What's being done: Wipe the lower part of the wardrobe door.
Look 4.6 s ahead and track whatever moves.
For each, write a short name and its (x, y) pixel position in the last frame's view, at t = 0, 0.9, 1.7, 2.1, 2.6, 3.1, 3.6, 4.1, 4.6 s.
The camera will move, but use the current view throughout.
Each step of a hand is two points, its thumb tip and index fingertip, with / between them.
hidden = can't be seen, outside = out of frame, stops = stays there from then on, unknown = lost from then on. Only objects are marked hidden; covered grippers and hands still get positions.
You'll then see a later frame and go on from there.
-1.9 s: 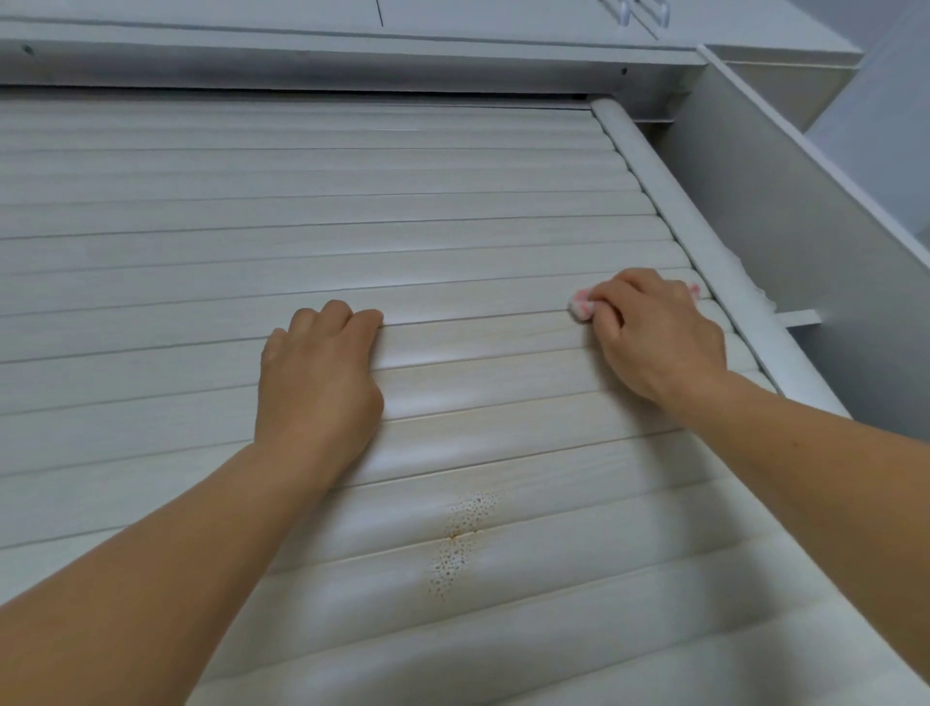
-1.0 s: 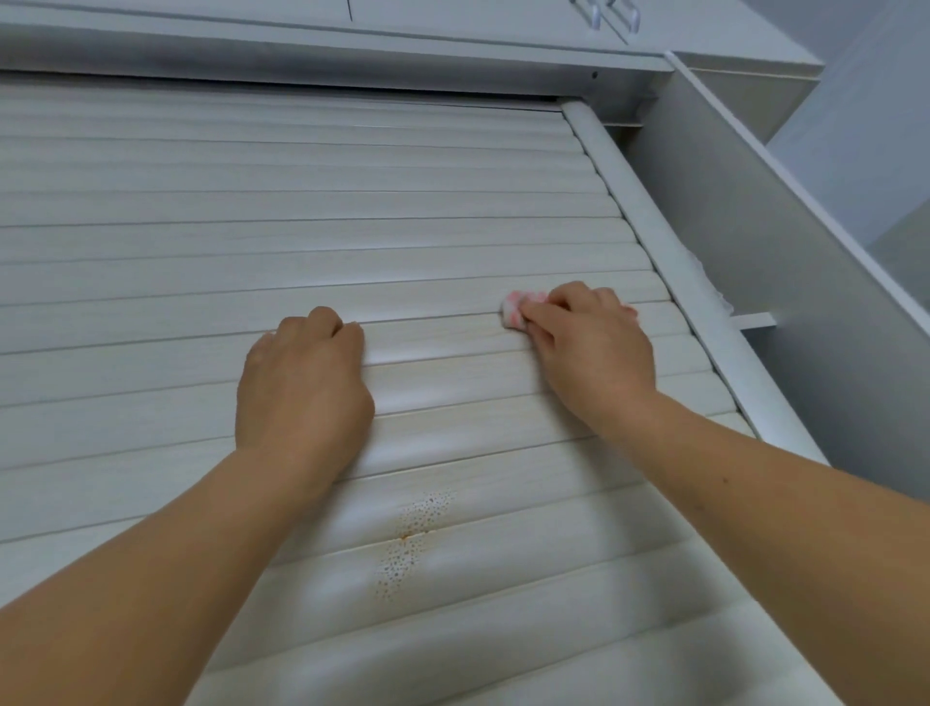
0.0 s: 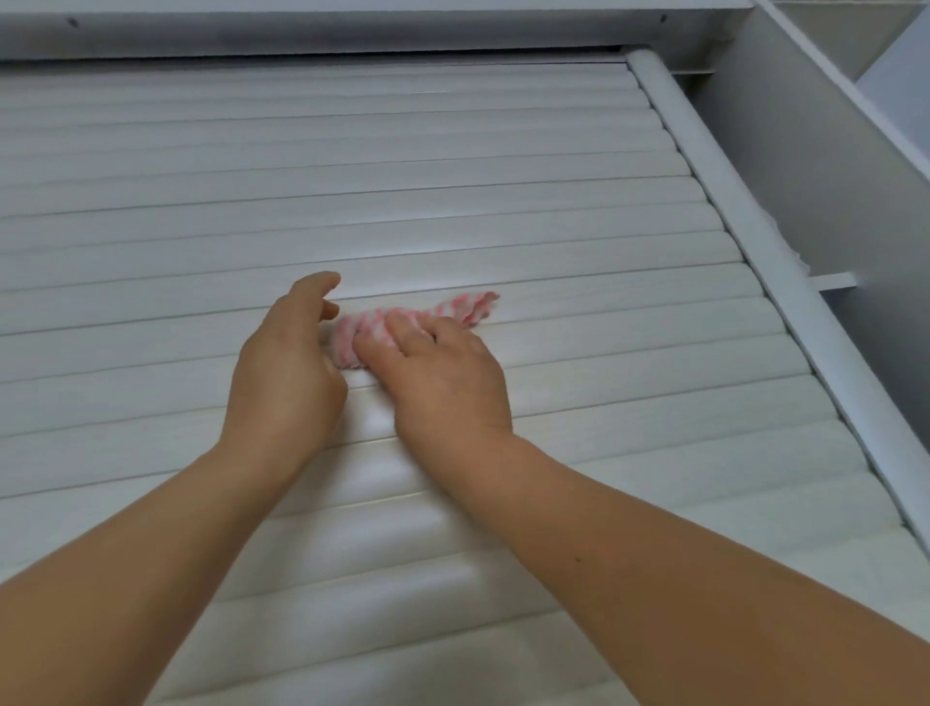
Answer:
pink and white cleaning cloth: (404, 326) (748, 299) (466, 370) (397, 427) (615, 407) (418, 476) (602, 468) (592, 472) (454, 547)
left hand: (298, 358)/(327, 267) (407, 400)/(442, 345) (250, 443)/(310, 346) (249, 493)/(309, 393) (264, 499)/(333, 400) (280, 498)/(328, 398) (280, 519)/(348, 420) (271, 535)/(343, 422) (313, 562)/(362, 474)
right hand: (410, 373)/(382, 365) (772, 339)/(731, 296) (456, 433)/(431, 407) (412, 494)/(376, 470) (627, 428)/(591, 394) (413, 549)/(385, 513) (593, 489)/(564, 461) (550, 535)/(522, 482) (444, 627)/(412, 571)

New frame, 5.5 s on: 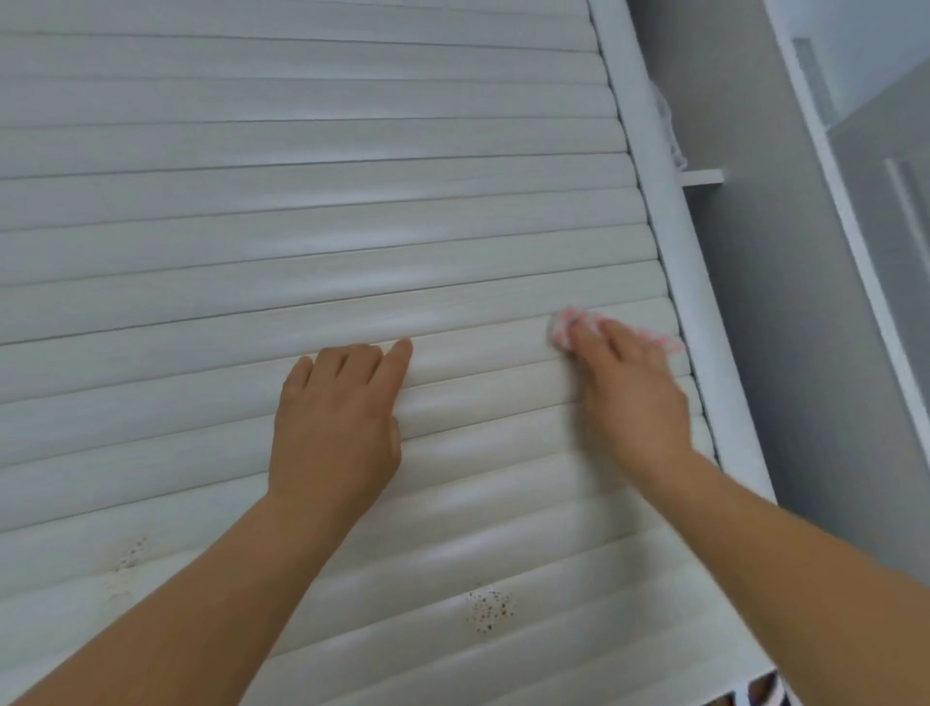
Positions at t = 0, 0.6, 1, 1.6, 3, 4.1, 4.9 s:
pink and white cleaning cloth: (604, 333) (499, 374) (650, 313) (503, 467) (331, 426) outside outside
left hand: (366, 416)/(390, 354) (390, 445)/(405, 386) (396, 453)/(411, 389) (382, 522)/(403, 470) (47, 580)/(159, 526) outside outside
right hand: (601, 377)/(574, 327) (502, 426)/(454, 399) (651, 359)/(608, 301) (513, 524)/(465, 494) (334, 486)/(283, 439) outside outside/(4, 386)

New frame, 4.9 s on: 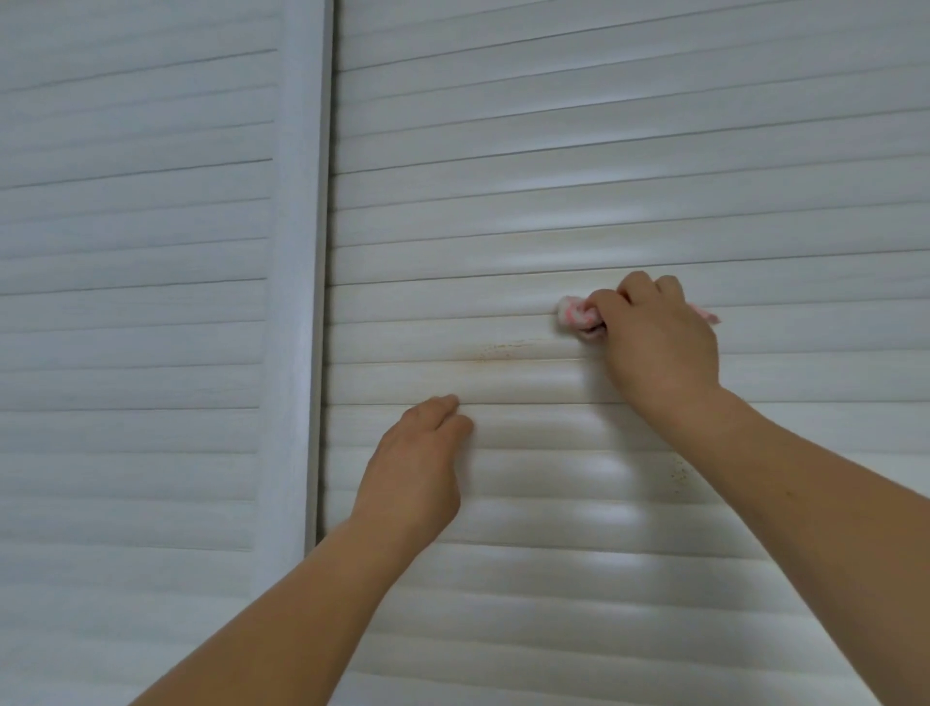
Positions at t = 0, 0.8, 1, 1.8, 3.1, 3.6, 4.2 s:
pink and white cleaning cloth: (604, 316) (399, 356) (463, 357) (478, 368) (559, 399) (801, 409) (642, 449)
left hand: (433, 446)/(470, 390) (396, 497)/(435, 446) (398, 503)/(435, 453) (427, 476)/(456, 443) (451, 499)/(481, 462) (518, 536)/(554, 513) (510, 531)/(548, 511)
right hand: (615, 318)/(598, 300) (405, 362)/(370, 343) (474, 359)/(437, 352) (473, 360)/(454, 357) (560, 450)/(536, 434) (803, 444)/(760, 401) (636, 479)/(608, 459)

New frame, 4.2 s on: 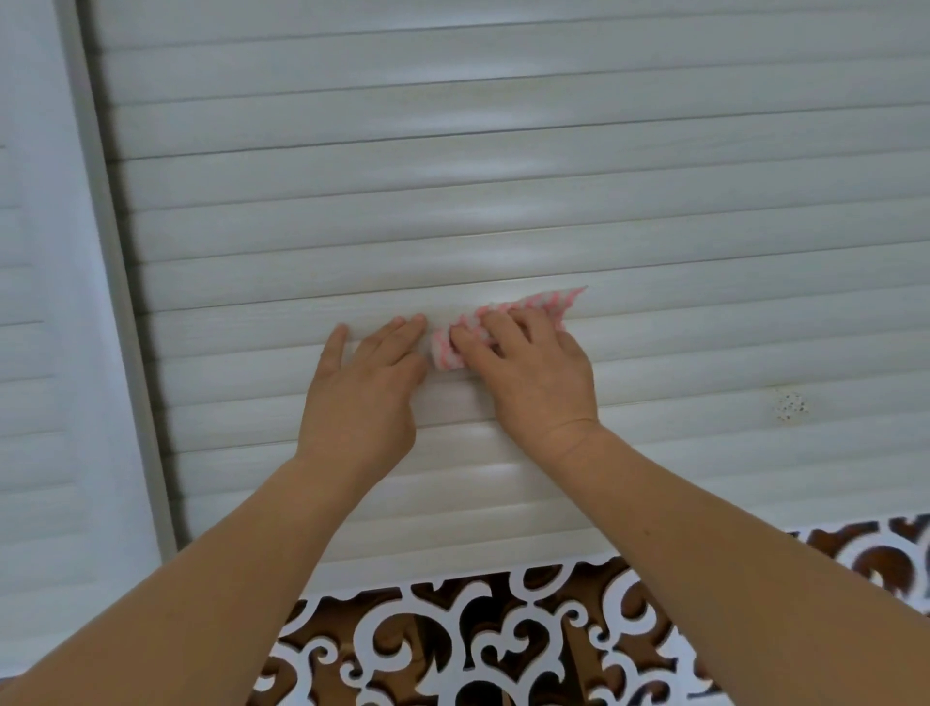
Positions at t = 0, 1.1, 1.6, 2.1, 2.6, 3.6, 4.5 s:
pink and white cleaning cloth: (500, 325) (538, 365) (591, 374) (502, 331) (361, 365) (656, 381) (784, 364)
left hand: (379, 419)/(415, 394) (370, 438)/(407, 425) (326, 459)/(363, 439) (286, 460)/(326, 449) (199, 494)/(248, 468) (422, 470)/(461, 453) (623, 408)/(643, 395)
right hand: (494, 353)/(471, 339) (534, 391)/(507, 375) (590, 402)/(561, 371) (454, 374)/(445, 332) (317, 435)/(305, 388) (613, 425)/(611, 412) (792, 398)/(773, 383)

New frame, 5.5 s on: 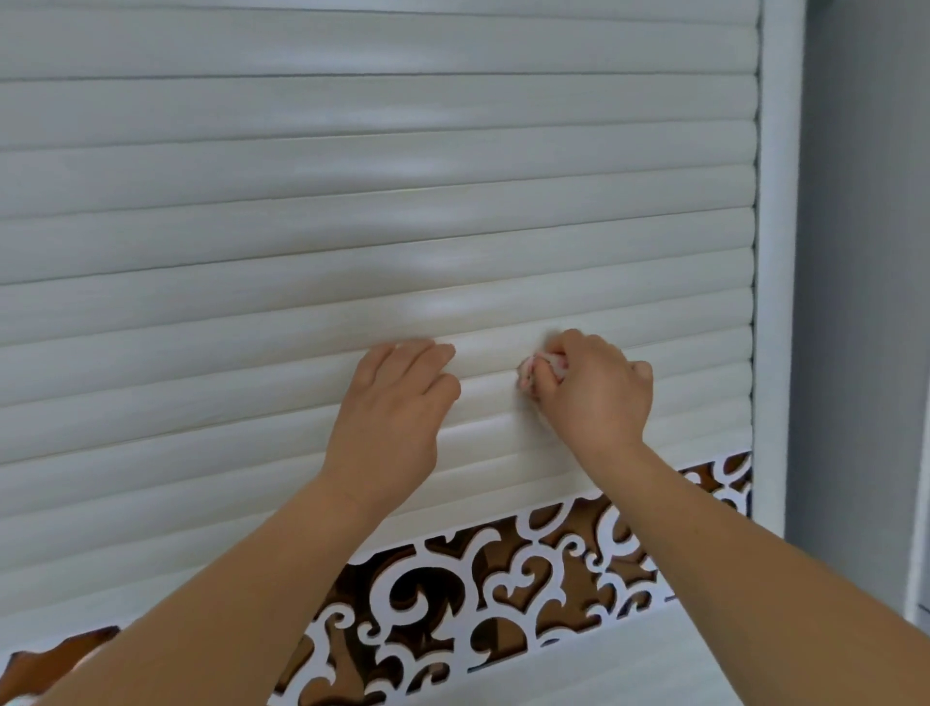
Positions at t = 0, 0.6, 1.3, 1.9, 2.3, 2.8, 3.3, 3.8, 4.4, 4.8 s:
pink and white cleaning cloth: (541, 373) (643, 367) (618, 396) (506, 432) (602, 407) (557, 421) (663, 397) (694, 406) (429, 496) (338, 521)
left hand: (408, 407)/(438, 401) (421, 407)/(448, 423) (411, 428)/(441, 434) (410, 439)/(438, 444) (437, 416)/(463, 416) (427, 442)/(451, 436) (473, 452)/(508, 360) (486, 440)/(521, 355) (280, 559)/(326, 496) (145, 654)/(210, 568)
right hand: (547, 349)/(550, 347) (648, 339)/(645, 351) (621, 382)/(628, 367) (504, 420)/(502, 418) (629, 380)/(612, 389) (551, 468)/(544, 396) (641, 414)/(671, 366) (679, 406)/(715, 388) (402, 533)/(423, 471) (366, 587)/(322, 508)

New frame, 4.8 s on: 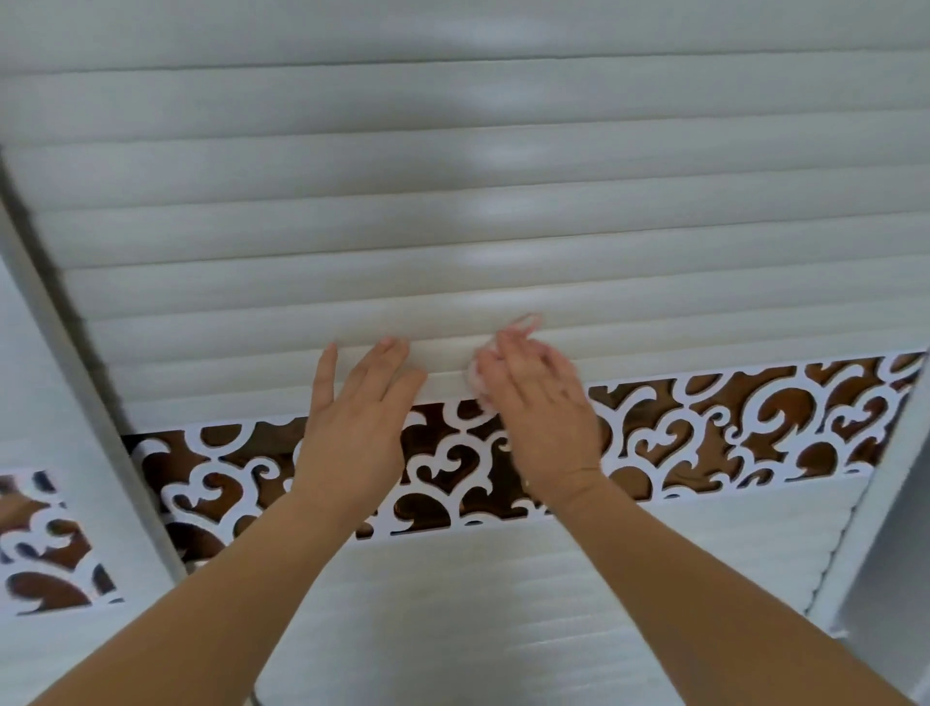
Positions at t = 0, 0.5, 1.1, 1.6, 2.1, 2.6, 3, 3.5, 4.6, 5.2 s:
pink and white cleaning cloth: (511, 358) (403, 392) (470, 579) (477, 575) (421, 572) (392, 584) (301, 601) (476, 614) (346, 636) (567, 633)
left hand: (362, 437)/(408, 380) (308, 488)/(340, 431) (298, 652)/(327, 582) (320, 628)/(337, 578) (309, 624)/(332, 580) (273, 628)/(280, 588) (245, 657)/(244, 616) (260, 661)/(270, 614) (273, 693)/(285, 633) (396, 682)/(435, 636)
right hand: (534, 418)/(499, 345) (410, 438)/(368, 389) (465, 593)/(461, 551) (457, 598)/(458, 558) (415, 600)/(403, 569) (379, 617)/(374, 576) (304, 641)/(269, 623) (452, 638)/(455, 596) (348, 675)/(321, 653) (557, 649)/(559, 609)

